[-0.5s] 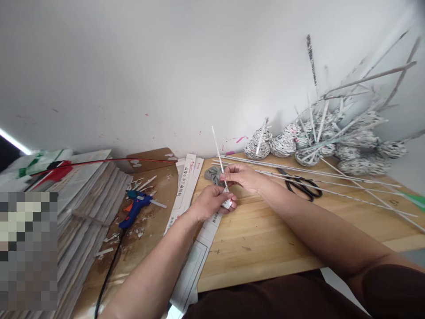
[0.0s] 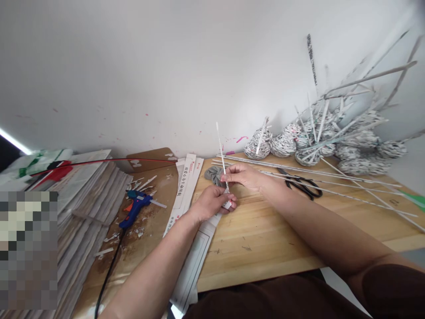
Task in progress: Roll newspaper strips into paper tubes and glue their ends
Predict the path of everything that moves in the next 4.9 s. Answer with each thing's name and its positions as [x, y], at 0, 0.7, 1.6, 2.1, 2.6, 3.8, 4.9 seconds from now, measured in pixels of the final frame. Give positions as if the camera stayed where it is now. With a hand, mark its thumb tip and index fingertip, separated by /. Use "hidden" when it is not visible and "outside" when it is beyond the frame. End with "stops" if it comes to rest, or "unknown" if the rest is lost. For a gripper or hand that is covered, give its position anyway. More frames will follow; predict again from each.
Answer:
rolled newspaper tube: [224, 172] [225, 171] [222, 166] [222, 167] [225, 164] [226, 159] [224, 160]
right hand: [222, 178]/[224, 180] [223, 168]/[223, 176] [224, 165]/[217, 166] [220, 174]/[219, 176] [223, 170]/[226, 174] [224, 173]/[223, 175] [223, 175]/[220, 177]

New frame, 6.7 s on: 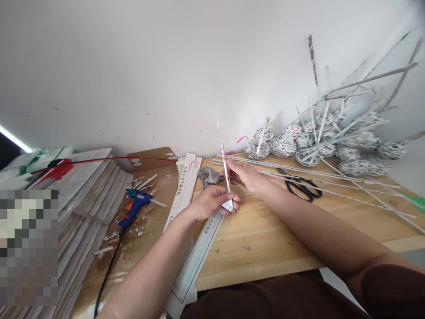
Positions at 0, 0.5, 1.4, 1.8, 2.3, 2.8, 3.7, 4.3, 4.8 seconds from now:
rolled newspaper tube: [222, 152] [224, 146] [226, 146] [223, 145] [226, 143] [226, 139] [227, 129] [226, 125] [233, 125]
crumpled grey cloth: [210, 175] [210, 178] [217, 178] [220, 176] stops
right hand: [225, 164]/[222, 175] [214, 183]/[222, 188] [224, 190]/[220, 183] [229, 161]/[220, 167] [225, 169]/[221, 173] [227, 166]/[225, 171] [226, 171]/[227, 175] [225, 177]/[227, 179] [225, 178]/[224, 179]

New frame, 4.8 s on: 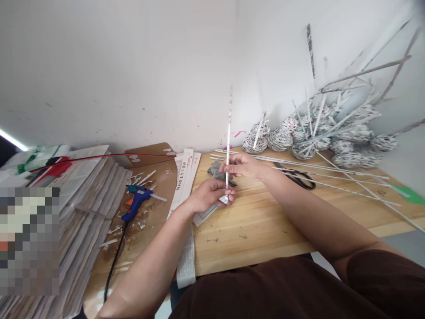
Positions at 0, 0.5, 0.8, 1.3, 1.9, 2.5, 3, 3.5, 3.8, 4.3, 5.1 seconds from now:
rolled newspaper tube: [229, 120] [222, 113] [222, 112] [222, 111] [227, 108] [225, 104] [234, 107] [228, 101] [244, 94] [284, 133] [309, 140]
left hand: [234, 191]/[236, 194] [236, 191]/[236, 195] [237, 192]/[237, 195] [236, 194]/[237, 199] [236, 193]/[236, 199] [235, 193]/[234, 199] [236, 192]/[234, 197] [234, 192]/[233, 195] [230, 188]/[230, 188] [228, 184]/[224, 183] [229, 180]/[229, 172]
right hand: [223, 172]/[221, 173] [223, 174]/[220, 176] [222, 173]/[222, 176] [223, 171]/[226, 173] [223, 176]/[222, 175] [222, 172]/[221, 171] [222, 177]/[222, 174] [221, 179]/[223, 175] [218, 179]/[224, 176] [224, 182]/[224, 177] [226, 189]/[227, 191]

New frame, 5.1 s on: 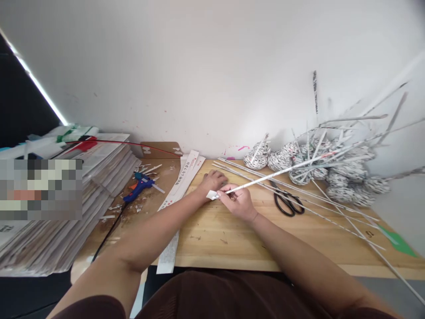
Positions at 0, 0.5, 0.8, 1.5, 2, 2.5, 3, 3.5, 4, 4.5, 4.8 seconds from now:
rolled newspaper tube: [299, 166] [304, 163] [300, 165] [296, 171] [285, 174] [282, 176] [281, 179] [295, 189] [284, 192] [276, 221] [268, 230]
crumpled grey cloth: [218, 180] [219, 183] [216, 185] [210, 190] [217, 185] stops
left hand: [225, 187]/[226, 180] [223, 188]/[221, 185] [219, 190]/[217, 191] [209, 195]/[213, 187] [216, 191]/[213, 191] [224, 194]/[230, 182] [209, 188]/[211, 187] [211, 201]/[212, 199] [182, 196]/[184, 196] [157, 199]/[157, 200] [150, 201]/[151, 203]
right hand: [219, 193]/[219, 196] [218, 195]/[217, 197] [218, 195]/[219, 199] [218, 195]/[219, 198] [217, 195]/[218, 197] [218, 194]/[218, 196] [217, 194]/[218, 195] [217, 191]/[217, 191] [203, 209]/[202, 198] [207, 204]/[204, 200] [229, 185]/[234, 178]

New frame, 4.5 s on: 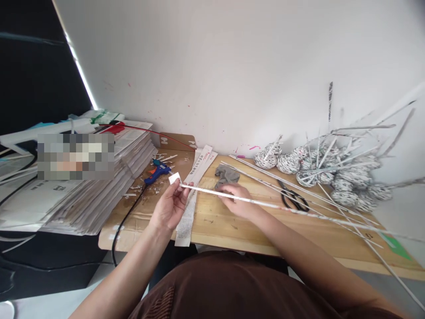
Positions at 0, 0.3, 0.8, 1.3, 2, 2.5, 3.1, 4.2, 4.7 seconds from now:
rolled newspaper tube: [286, 209] [278, 217] [276, 222] [266, 202] [251, 227] [259, 243] [260, 246] [260, 242] [261, 252]
left hand: [178, 183]/[179, 183] [172, 183]/[175, 185] [172, 185]/[174, 185] [164, 184]/[166, 183] [165, 182]/[168, 182] [168, 182]/[172, 183] [173, 182]/[176, 182] stops
right hand: [221, 193]/[218, 189] [240, 179]/[244, 174] [241, 179]/[242, 174] [236, 209]/[232, 210] [252, 221]/[253, 237] [250, 232]/[252, 251] [246, 232]/[250, 250] [243, 225]/[253, 244] [237, 225]/[242, 244]

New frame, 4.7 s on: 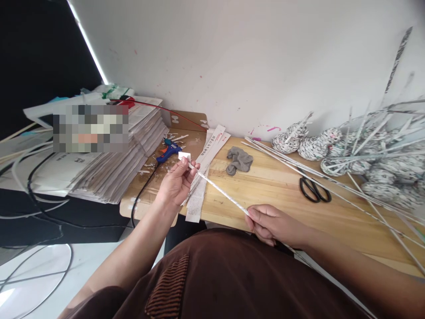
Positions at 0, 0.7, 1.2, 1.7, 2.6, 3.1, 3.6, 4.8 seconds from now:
rolled newspaper tube: [274, 237] [277, 239] [278, 238] [279, 241] [248, 209] [248, 207] [265, 228] [273, 236]
left hand: [186, 159]/[190, 161] [193, 160]/[195, 162] [197, 164]/[197, 166] [202, 167]/[203, 169] [210, 171]/[210, 173] [210, 170]/[211, 172] [210, 171]/[214, 168] [218, 178]/[219, 176]
right hand: [248, 208]/[253, 227] [248, 208]/[254, 227] [244, 204]/[251, 221] [241, 204]/[247, 219] [231, 201]/[235, 207] [230, 198]/[234, 206] [230, 192]/[228, 204] [236, 198]/[233, 210]

